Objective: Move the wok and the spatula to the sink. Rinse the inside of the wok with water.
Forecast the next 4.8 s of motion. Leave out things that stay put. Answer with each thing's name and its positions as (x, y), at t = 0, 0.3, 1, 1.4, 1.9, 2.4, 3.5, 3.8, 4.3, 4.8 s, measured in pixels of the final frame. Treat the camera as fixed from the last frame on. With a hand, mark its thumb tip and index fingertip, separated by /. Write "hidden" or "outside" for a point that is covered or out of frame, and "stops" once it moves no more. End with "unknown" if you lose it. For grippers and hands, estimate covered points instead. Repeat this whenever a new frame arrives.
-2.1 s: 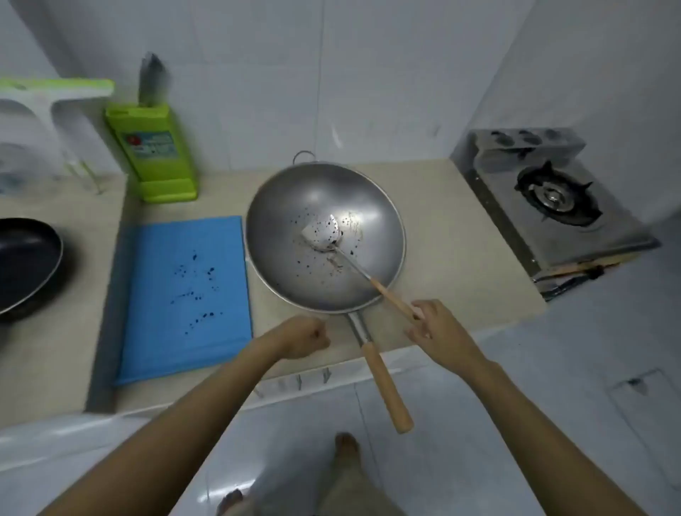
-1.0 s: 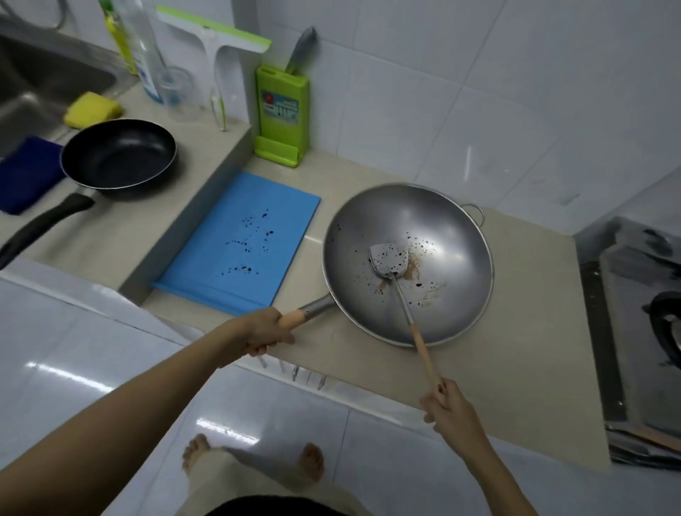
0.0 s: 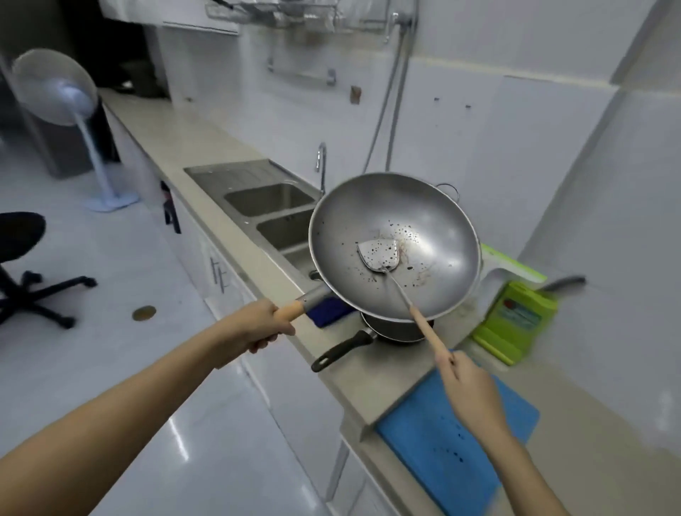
steel wok with wooden handle: (395, 247) (280, 217) (251, 181) (278, 189) (287, 195) (290, 198) (314, 235) stops
metal spatula with wooden handle: (408, 302) (309, 268) (336, 253) (321, 262) (323, 269) (304, 259) stops
left hand: (294, 330)/(283, 333) (209, 305)/(198, 309) (198, 243)/(187, 244) (221, 229)/(211, 232) (228, 221)/(222, 223) (232, 218)/(225, 217) (256, 204)/(249, 205) (305, 184)/(310, 181) (308, 188)/(316, 184) (296, 199)/(309, 192)
right hand: (439, 353)/(448, 380) (336, 306)/(343, 329) (345, 261)/(340, 274) (321, 253)/(329, 268) (322, 270)/(328, 281) (321, 238)/(320, 245) (320, 257)/(313, 261) stops

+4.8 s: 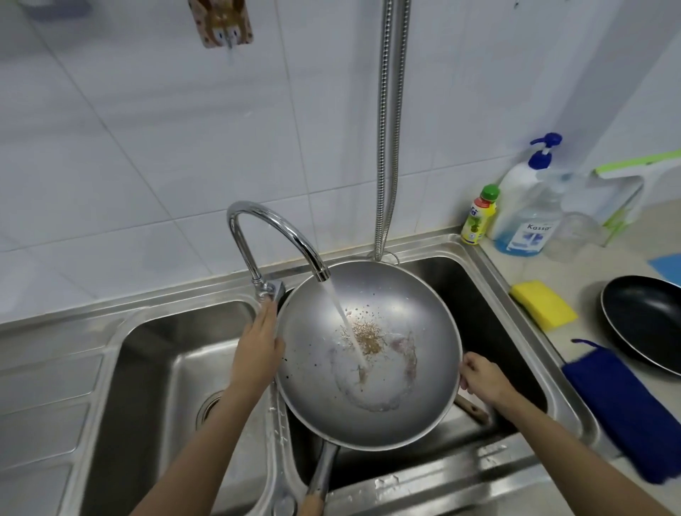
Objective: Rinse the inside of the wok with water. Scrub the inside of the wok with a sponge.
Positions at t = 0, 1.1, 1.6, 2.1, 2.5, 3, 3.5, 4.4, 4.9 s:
steel wok with wooden handle: (369, 354) (370, 355) (370, 356) (368, 356) (368, 356) (368, 357) (382, 356) (371, 357) (385, 353)
yellow sponge: (544, 304) (544, 304) (544, 304) (544, 304) (544, 304) (544, 304) (544, 304) (544, 304) (464, 331)
chrome faucet lever: (276, 291) (275, 296) (275, 296) (275, 296) (274, 291) (272, 280) stops
left hand: (274, 341)/(273, 302) (279, 342)/(275, 310) (268, 348)/(277, 321) (252, 359)/(270, 342) (252, 319)/(270, 301) (257, 269)/(266, 263) (323, 473)/(317, 480) outside (331, 510)/(311, 511)
right hand: (460, 365)/(463, 379) (462, 365)/(463, 379) (460, 365)/(461, 379) (460, 364)/(460, 378) (462, 365)/(461, 378) (460, 365)/(462, 378) (462, 365)/(465, 378) (490, 324)/(497, 319) (463, 349)/(462, 318)

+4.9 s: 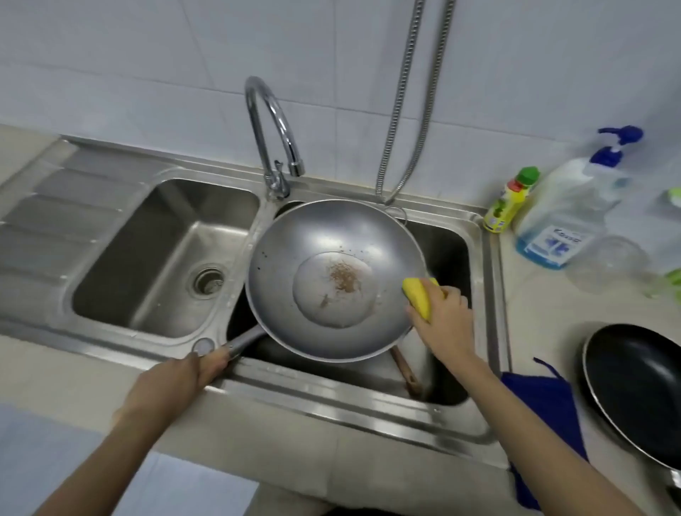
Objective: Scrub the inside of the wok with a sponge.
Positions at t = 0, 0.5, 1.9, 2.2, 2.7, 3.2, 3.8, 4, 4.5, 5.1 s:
yellow sponge: (418, 296) (303, 318) (308, 248) (282, 309) (335, 257) (329, 314) (283, 279) (288, 316) (351, 278) (349, 327)
left hand: (225, 364)/(215, 361) (216, 358)/(194, 366) (211, 359)/(196, 363) (210, 359)/(195, 365) (213, 358)/(194, 365) (215, 365)/(197, 372) (217, 363)/(197, 376) (220, 361)/(197, 378) (221, 358)/(199, 375) (224, 354)/(197, 378)
right hand: (408, 310)/(424, 284) (304, 329)/(305, 314) (313, 258)/(312, 245) (284, 322)/(280, 305) (341, 271)/(341, 258) (330, 321)/(323, 306) (286, 290)/(283, 275) (292, 327)/(287, 311) (359, 298)/(357, 280) (350, 337)/(350, 324)

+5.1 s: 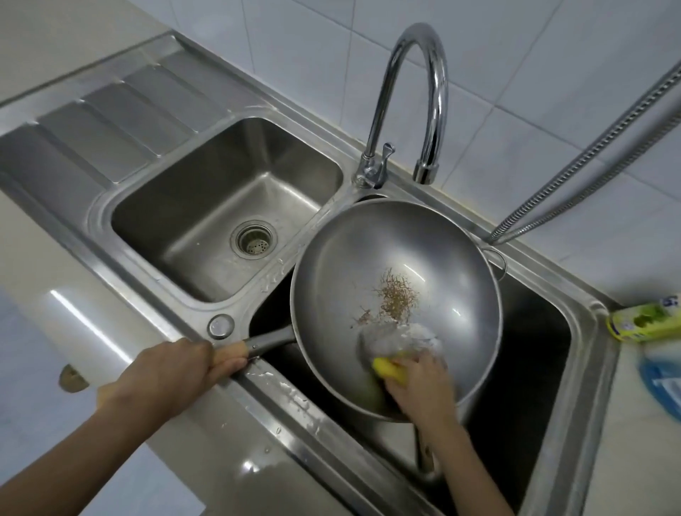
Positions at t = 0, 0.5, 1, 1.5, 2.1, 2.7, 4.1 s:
yellow sponge: (389, 369) (357, 301) (443, 284) (329, 307) (354, 298) (434, 298) (385, 304)
right hand: (387, 382)/(391, 364) (346, 305)/(357, 288) (447, 304)/(454, 282) (327, 313)/(325, 288) (352, 303)/(352, 282) (437, 313)/(440, 295) (395, 322)/(390, 299)

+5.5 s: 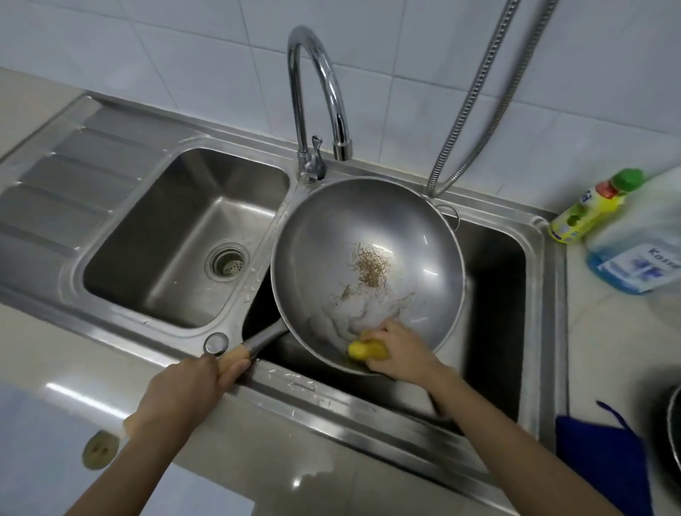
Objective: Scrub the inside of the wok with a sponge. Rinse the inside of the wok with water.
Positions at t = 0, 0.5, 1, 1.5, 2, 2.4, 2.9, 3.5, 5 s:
steel wok with wooden handle: (368, 276) (366, 276) (364, 276) (367, 273) (363, 270) (366, 266) (355, 257) (377, 270) (381, 257)
yellow sponge: (366, 350) (520, 330) (598, 336) (588, 343) stops
right hand: (367, 365)/(359, 339) (529, 336)/(540, 311) (543, 346)/(555, 326) (386, 368)/(383, 373) (345, 367)/(345, 366) (343, 359)/(343, 358) (395, 343)/(390, 349) (433, 351)/(442, 384) (299, 166)/(296, 166)

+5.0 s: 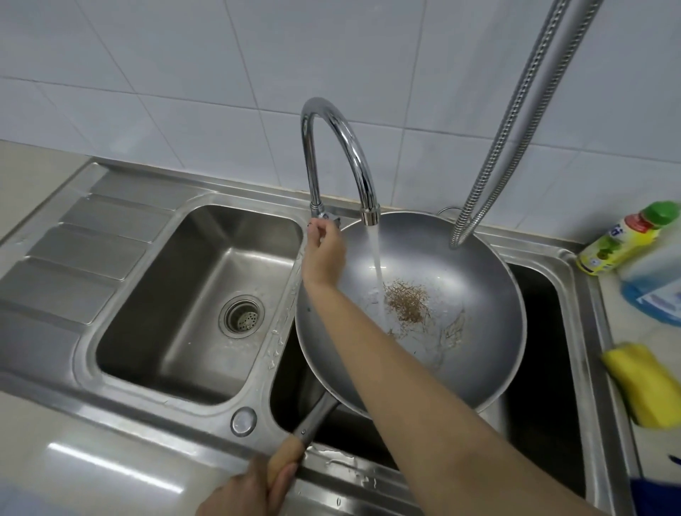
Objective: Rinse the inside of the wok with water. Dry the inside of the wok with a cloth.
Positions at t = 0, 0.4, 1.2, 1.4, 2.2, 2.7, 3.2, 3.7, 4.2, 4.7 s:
steel wok with wooden handle: (415, 316) (412, 318) (410, 317) (415, 312) (410, 323) (395, 309) (389, 292) (389, 299) (416, 339) (402, 343)
left hand: (294, 476)/(306, 433) (281, 480)/(275, 455) (291, 450)/(281, 461) (288, 452)/(280, 467) (295, 463)/(269, 487) (298, 471)/(273, 495) (301, 470)/(272, 496) (299, 464)/(267, 483) (305, 487)/(276, 489) (303, 509)/outside
right hand: (315, 223)/(311, 223) (314, 234)/(310, 229) (324, 206)/(318, 207) (334, 190)/(327, 194) (465, 406)/(460, 415) (405, 410)/(399, 415) (380, 384)/(370, 393) (392, 400)/(398, 396) (458, 425)/(454, 424) (472, 412)/(477, 422)

